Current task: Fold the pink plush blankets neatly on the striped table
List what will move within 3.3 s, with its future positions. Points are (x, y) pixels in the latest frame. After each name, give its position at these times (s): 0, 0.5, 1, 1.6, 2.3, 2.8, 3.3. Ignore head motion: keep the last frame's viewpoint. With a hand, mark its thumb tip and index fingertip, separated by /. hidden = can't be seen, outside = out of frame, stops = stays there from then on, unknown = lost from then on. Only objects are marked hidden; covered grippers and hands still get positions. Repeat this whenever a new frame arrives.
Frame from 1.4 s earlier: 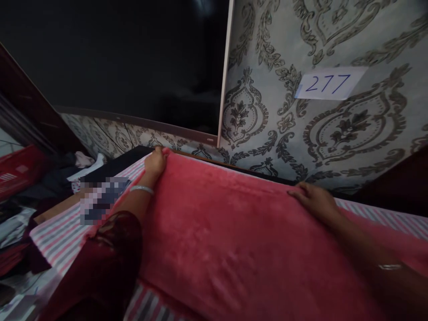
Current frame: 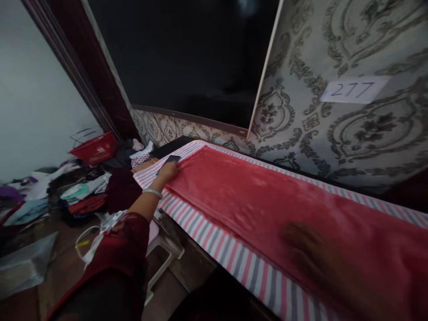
pink plush blanket: (321, 227) (298, 218) (278, 207) (313, 217) (305, 214) (307, 214) (301, 208)
right hand: (296, 246)/(286, 236) outside unknown

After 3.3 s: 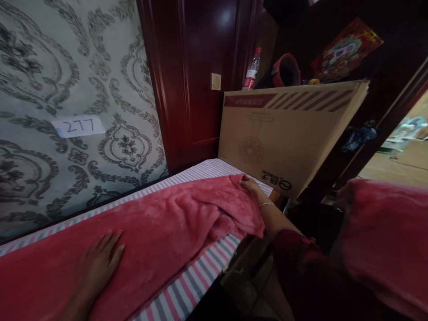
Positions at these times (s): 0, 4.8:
pink plush blanket: (127, 248) (146, 235)
right hand: (235, 175)/(236, 175) (225, 164)/(223, 165)

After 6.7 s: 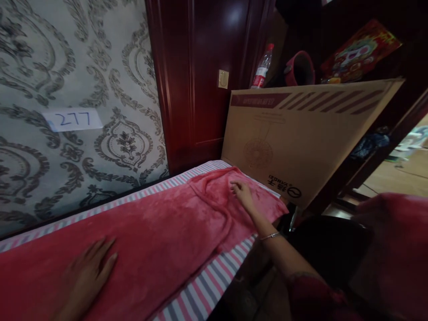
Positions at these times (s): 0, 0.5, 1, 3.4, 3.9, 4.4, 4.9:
pink plush blanket: (127, 248) (129, 246) (121, 258) (144, 241) (158, 239) (160, 232) (162, 228)
right hand: (232, 184)/(226, 182) (228, 187)/(227, 188) (266, 201)/(270, 202) unknown

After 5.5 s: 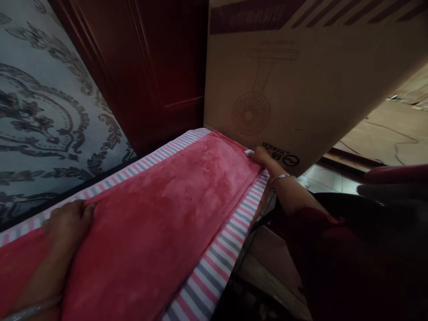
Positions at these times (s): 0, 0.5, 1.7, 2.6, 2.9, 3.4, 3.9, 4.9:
pink plush blanket: (124, 245) (116, 253) (102, 250) (93, 259) (98, 250) (129, 229) (123, 233) (80, 304)
left hand: (92, 201)/(87, 211) (92, 197)/(84, 197) (219, 235)/(226, 213) (221, 240)/(228, 215) (204, 222)/(209, 202) (171, 203)/(166, 187) (172, 205)/(166, 187) (115, 225)/(113, 206)
right hand: (248, 153)/(250, 154) (248, 154)/(255, 155) (259, 156)/(259, 155) (227, 168)/(232, 158) (227, 156)/(227, 154) (206, 140)/(204, 137) (206, 140)/(206, 137) (178, 172)/(175, 162)

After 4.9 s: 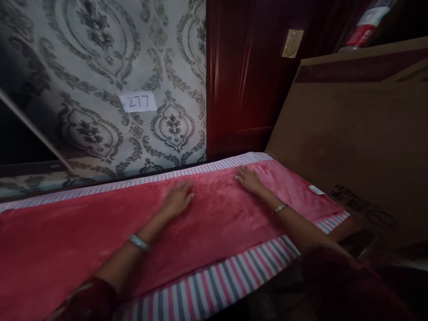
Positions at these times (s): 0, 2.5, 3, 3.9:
pink plush blanket: (164, 227) (170, 213) (153, 221) (160, 234)
left hand: (192, 193)/(192, 182) (151, 207)/(154, 192) (179, 245)/(186, 225) (168, 266)/(177, 256)
right hand: (236, 177)/(235, 170) (230, 206)/(229, 191) (292, 196)/(294, 189) (248, 242)/(238, 223)

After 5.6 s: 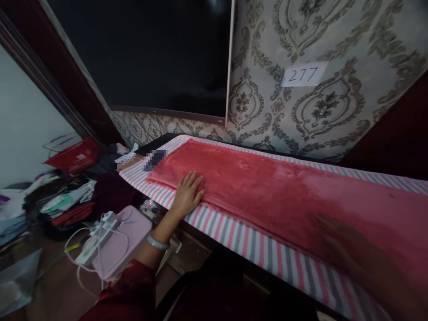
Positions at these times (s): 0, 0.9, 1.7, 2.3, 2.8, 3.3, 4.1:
pink plush blanket: (288, 201) (287, 195) (319, 206) (342, 214) (341, 214) (334, 209) (354, 219)
left hand: (202, 192)/(203, 180) (153, 176)/(150, 179) (168, 152)/(165, 153) (248, 203)/(255, 198) (254, 207)/(262, 205) (254, 209)/(265, 202) (261, 217)/(274, 213)

